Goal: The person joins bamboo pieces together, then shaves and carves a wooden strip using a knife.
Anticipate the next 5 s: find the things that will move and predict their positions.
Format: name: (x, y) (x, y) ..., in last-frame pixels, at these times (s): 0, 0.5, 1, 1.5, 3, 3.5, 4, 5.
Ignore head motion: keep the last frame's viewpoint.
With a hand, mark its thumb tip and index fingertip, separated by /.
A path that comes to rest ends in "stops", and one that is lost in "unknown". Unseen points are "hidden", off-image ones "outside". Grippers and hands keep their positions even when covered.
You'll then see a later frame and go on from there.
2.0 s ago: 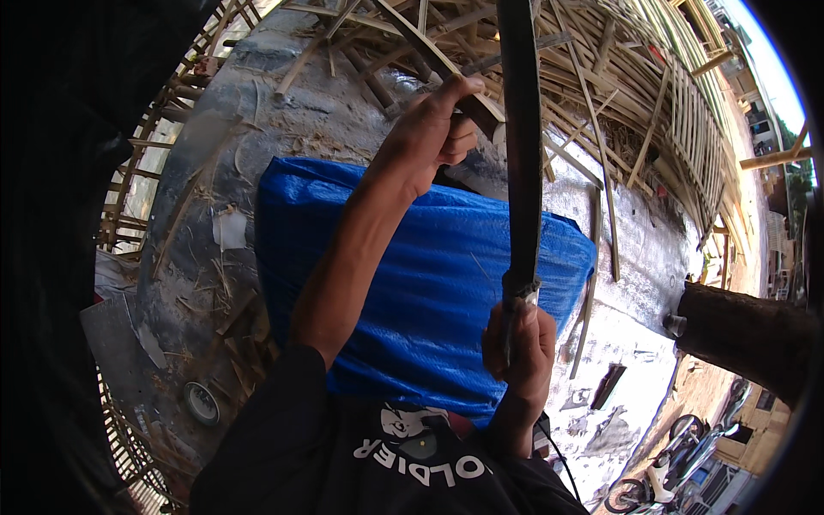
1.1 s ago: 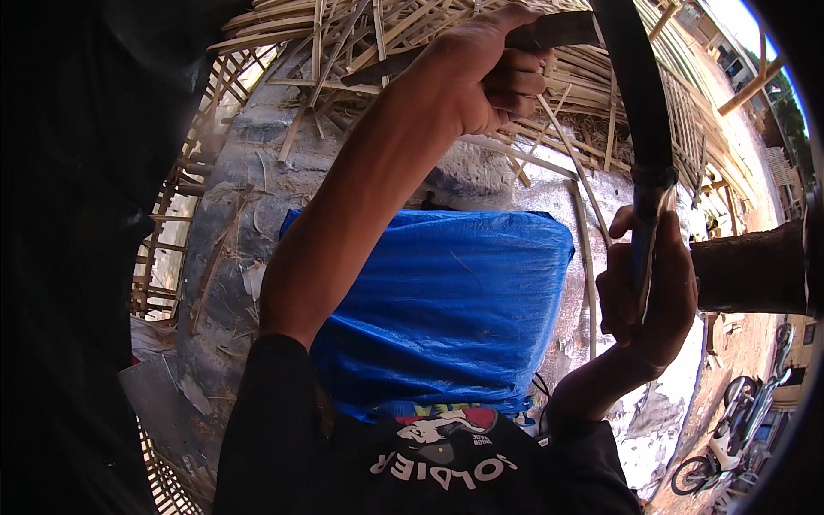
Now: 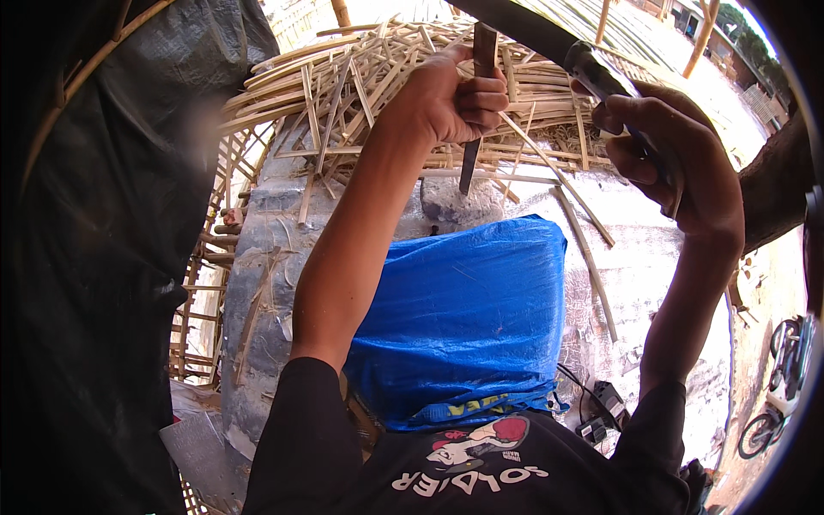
long machete knife with metal handle: (556, 45) (525, 15) (548, 28) (570, 37) (496, 11) (496, 18) (477, 39) (506, 44)
flat bamboo strip: (479, 116) (471, 86) (485, 88) (483, 91) (455, 79) (465, 69) (455, 57) (463, 48)
left hand: (477, 51)/(485, 70) (511, 45)/(489, 40) (518, 40)/(497, 36) (501, 22)/(483, 49) (489, 32)/(477, 34) (478, 20)/(470, 31) (449, 4)/(444, 8) (458, 2)/(454, 7)
right hand: (628, 103)/(606, 108) (579, 85)/(581, 107) (595, 94)/(600, 115) (606, 62)/(586, 67) (535, 44)/(517, 61) (517, 53)/(499, 76) (494, 82)/(485, 104) (542, 98)/(530, 123)

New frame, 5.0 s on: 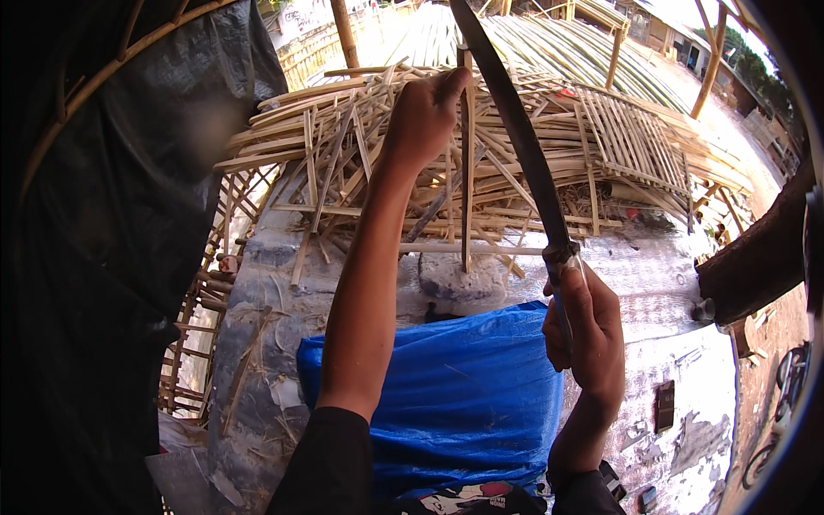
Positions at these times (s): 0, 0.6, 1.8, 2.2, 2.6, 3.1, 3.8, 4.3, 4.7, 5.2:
long machete knife with metal handle: (533, 161) (551, 181) (545, 161) (555, 154) (578, 166) (561, 174) (465, 201) (532, 188) (504, 231) (441, 235)
flat bamboo strip: (467, 157) (489, 162) (494, 171) (496, 175) (520, 178) (512, 180) (512, 180) (487, 206) (460, 229) (430, 227)
left hand: (466, 75)/(461, 79) (498, 79)/(467, 85) (504, 88)/(489, 85) (519, 95)/(500, 91) (543, 103)/(521, 98) (419, 293)/(420, 302) (388, 227)/(394, 243) (486, 179)/(468, 183) (415, 207)/(396, 221) (389, 216)/(379, 230)
right hand: (574, 267)/(550, 292) (581, 296)/(564, 322) (562, 262)/(535, 287) (583, 232)/(544, 260) (598, 251)/(558, 278) (569, 269)/(544, 282) (466, 252)/(454, 267) (554, 232)/(505, 251) (508, 270)/(494, 293) (450, 276)/(448, 294)

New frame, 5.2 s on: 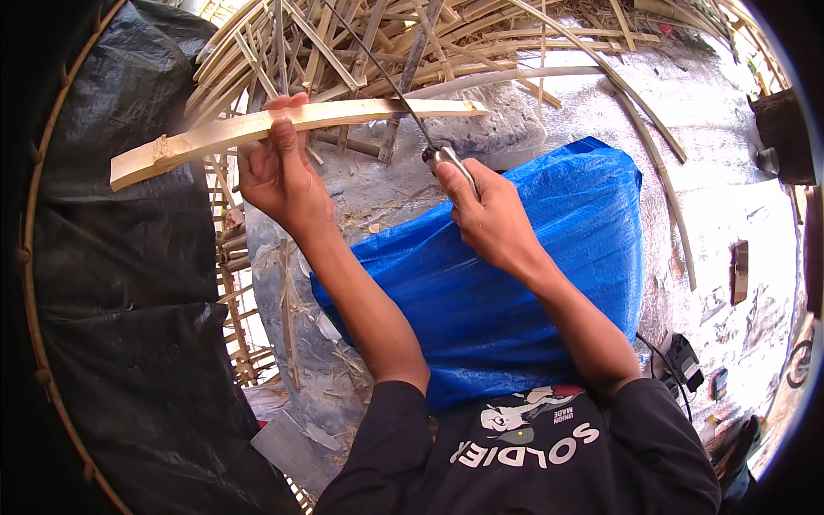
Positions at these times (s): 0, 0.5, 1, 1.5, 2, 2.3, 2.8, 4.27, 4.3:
long machete knife with metal handle: (403, 100) (414, 108) (416, 96) (452, 47) (521, 58) (471, 44) (483, 69) (480, 76) (474, 71)
flat bamboo strip: (309, 115) (343, 113) (342, 92) outside outside outside (391, 15) (333, 39) (326, 42)
left hand: (276, 121)/(278, 150) (284, 123)/(281, 109) (283, 99)/(280, 86) unknown
right hand: (445, 168)/(455, 194) (448, 168)/(459, 185) (452, 159)/(462, 181) (495, 124)/(493, 164) (537, 122)/(534, 152) (510, 117)/(507, 146) (510, 119)/(504, 158) (504, 116)/(506, 171) (508, 114)/(510, 171)

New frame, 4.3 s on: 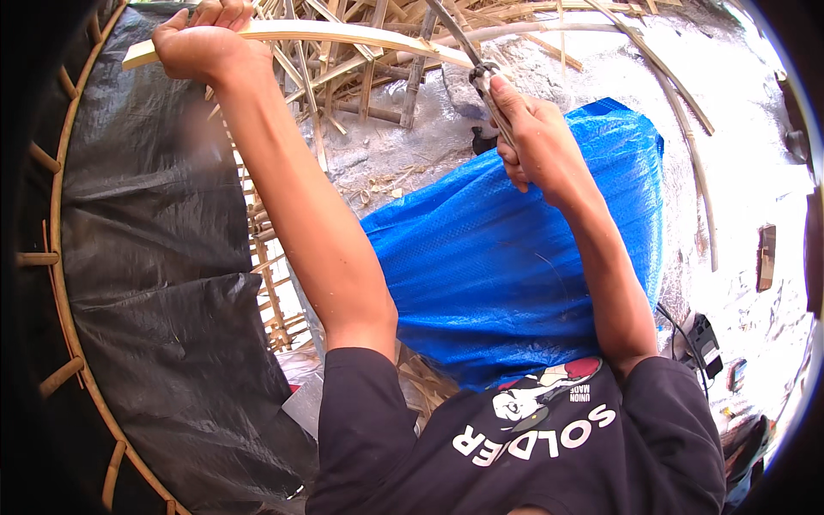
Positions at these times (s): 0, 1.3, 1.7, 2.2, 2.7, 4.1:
long machete knife with metal handle: (462, 40) (523, 35) (531, 42) (411, 39) (470, 18) (543, 68)
flat bamboo strip: (315, 30) outside outside (299, 45) (293, 99) (423, 35)
right hand: (498, 80)/(503, 134) (555, 88)/(550, 138) (545, 95)/(543, 139) (495, 147)/(520, 165) (530, 110)/(548, 134) (587, 131)/(585, 166)

